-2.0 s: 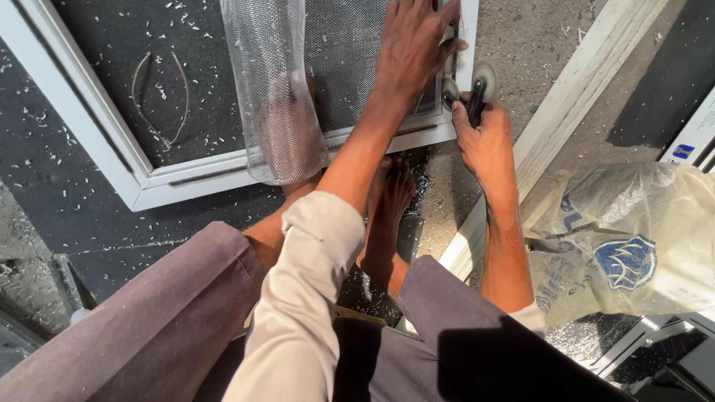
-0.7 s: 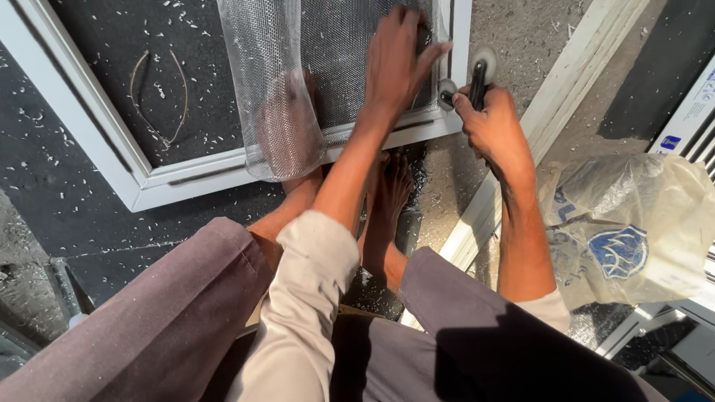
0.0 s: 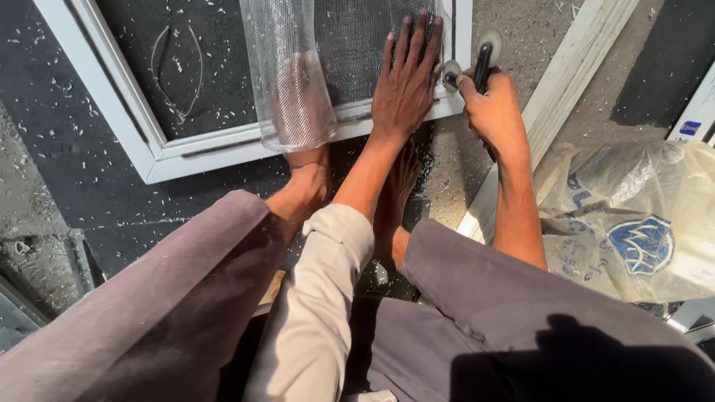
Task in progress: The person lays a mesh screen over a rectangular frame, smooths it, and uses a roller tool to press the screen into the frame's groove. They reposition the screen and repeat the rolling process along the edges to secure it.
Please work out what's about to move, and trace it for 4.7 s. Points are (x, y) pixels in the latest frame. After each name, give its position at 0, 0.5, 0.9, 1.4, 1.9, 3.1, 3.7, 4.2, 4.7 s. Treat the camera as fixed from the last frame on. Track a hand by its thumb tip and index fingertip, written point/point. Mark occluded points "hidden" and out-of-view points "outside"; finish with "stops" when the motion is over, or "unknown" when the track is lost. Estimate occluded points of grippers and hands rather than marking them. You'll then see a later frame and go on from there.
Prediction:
grey mesh screen: (335, 54) (327, 33) outside outside outside outside outside outside outside
black two-wheeled roller tool: (478, 73) (480, 70) (443, 103) (343, 46) (421, 51) (455, 107) (453, 136) (460, 134) (483, 132)
left hand: (436, 64)/(433, 22) (432, 78)/(430, 32) (303, 161)/(311, 146) (277, 102)/(288, 57) (252, 109)/(248, 76) (444, 51)/(389, 37) (463, 59)/(436, 11) (456, 69)/outside (452, 71)/(426, 1)
right hand: (460, 77)/(458, 84) (463, 78)/(474, 63) (427, 104)/(436, 74) (345, 80)/outside (423, 64)/(439, 13) (437, 127)/(467, 84) (441, 138)/(459, 116) (453, 134)/(454, 131) (474, 131)/(479, 118)

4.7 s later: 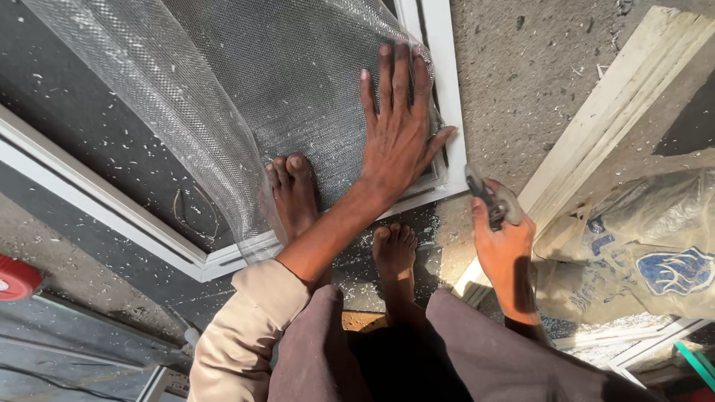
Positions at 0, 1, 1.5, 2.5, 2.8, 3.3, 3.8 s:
grey mesh screen: (268, 84) (275, 104) (277, 113) (279, 119) (284, 118) stops
black two-wheeled roller tool: (489, 201) (465, 194) (468, 189) (466, 174) (465, 188) (468, 172) (457, 188)
right hand: (477, 201)/(487, 182) (451, 193)/(458, 182) (453, 184)/(459, 169) (448, 172)/(449, 161) (450, 180)/(455, 176) (443, 180)/(443, 172) (438, 179)/(444, 168)

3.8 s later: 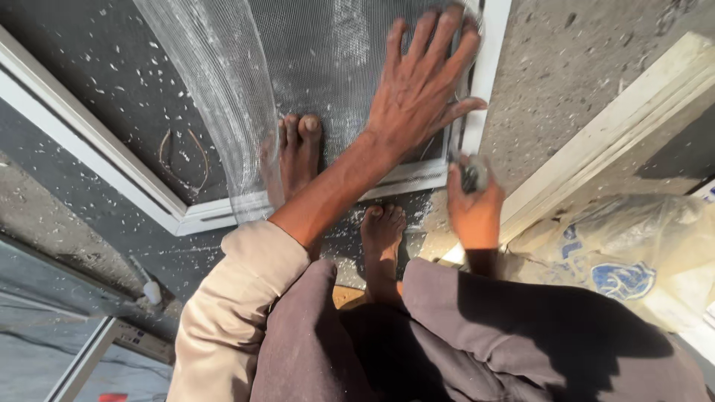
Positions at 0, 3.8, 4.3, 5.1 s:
grey mesh screen: (307, 67) hidden hidden (308, 44)
black two-wheeled roller tool: (470, 175) (507, 42) (483, 82) (491, 123)
right hand: (454, 163)/(460, 153) (475, 47)/(483, 50) (464, 58)/(484, 49) (466, 123)/(472, 123)

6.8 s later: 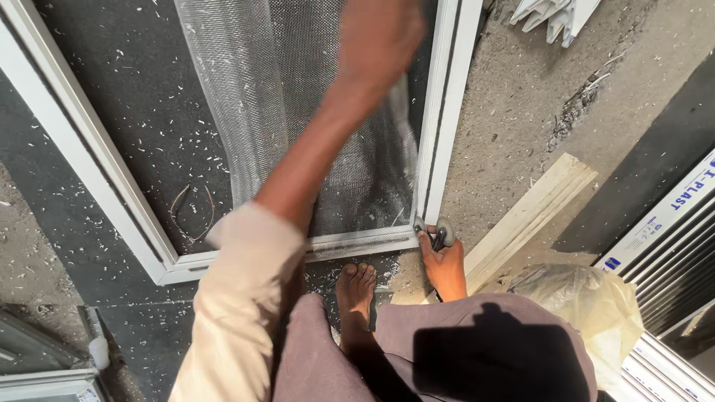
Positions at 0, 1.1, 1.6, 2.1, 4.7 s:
grey mesh screen: (296, 100) (310, 108) (309, 102) hidden (309, 127)
black two-wheeled roller tool: (436, 236) (431, 237) (456, 132) (454, 117) (458, 113)
left hand: (416, 8)/(410, 12) (442, 60)/(480, 8) (437, 55)/(438, 43) unknown
right hand: (422, 235)/(421, 233) (420, 227)/(423, 224) (434, 134)/(436, 135) (436, 112)/(436, 114) (435, 108)/(438, 104)

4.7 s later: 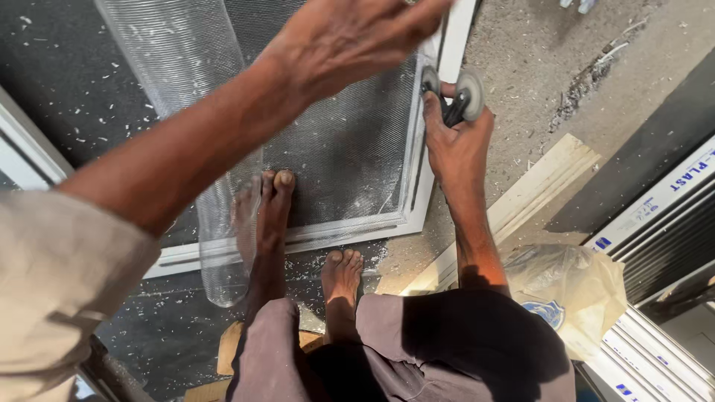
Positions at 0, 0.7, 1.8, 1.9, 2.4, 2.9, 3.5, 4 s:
grey mesh screen: (290, 117) (303, 135) (305, 90) (293, 68) (305, 66) (307, 65) (297, 60) (310, 58)
black two-wheeled roller tool: (454, 105) (462, 95) (457, 100) (461, 103) (464, 103) (462, 98) (461, 86) (475, 89)
left hand: (379, 21)/(421, 10) (445, 27)/(440, 22) (424, 30)/(441, 28) (430, 37)/(473, 12) (430, 80)/(425, 23) (420, 86)/(402, 27) (414, 28)/outside (448, 7)/outside
right hand: (429, 99)/(433, 94) (436, 102)/(439, 102) (433, 97)/(438, 97) (435, 97)/(441, 95) (441, 94)/(444, 90) (442, 83)/(445, 84) (445, 78)/(455, 79) (456, 76)/(459, 73)

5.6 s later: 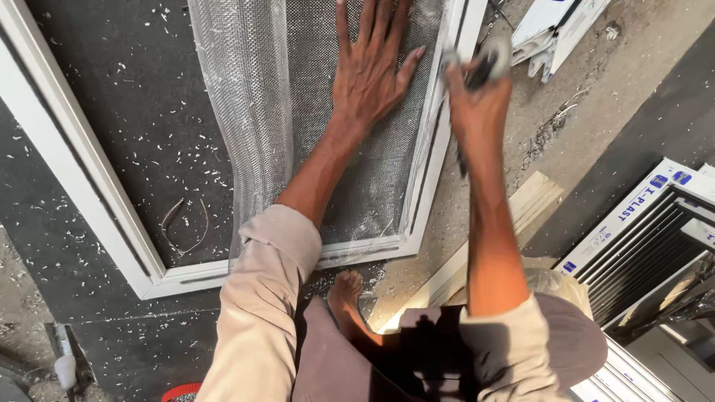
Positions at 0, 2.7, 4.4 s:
grey mesh screen: (307, 106) (322, 93) (306, 46)
black two-wheeled roller tool: (478, 70) (476, 82) (491, 90)
left hand: (422, 46)/outside outside outside
right hand: (452, 67)/(464, 74) (455, 74)/(461, 79) (468, 95)/(520, 30)

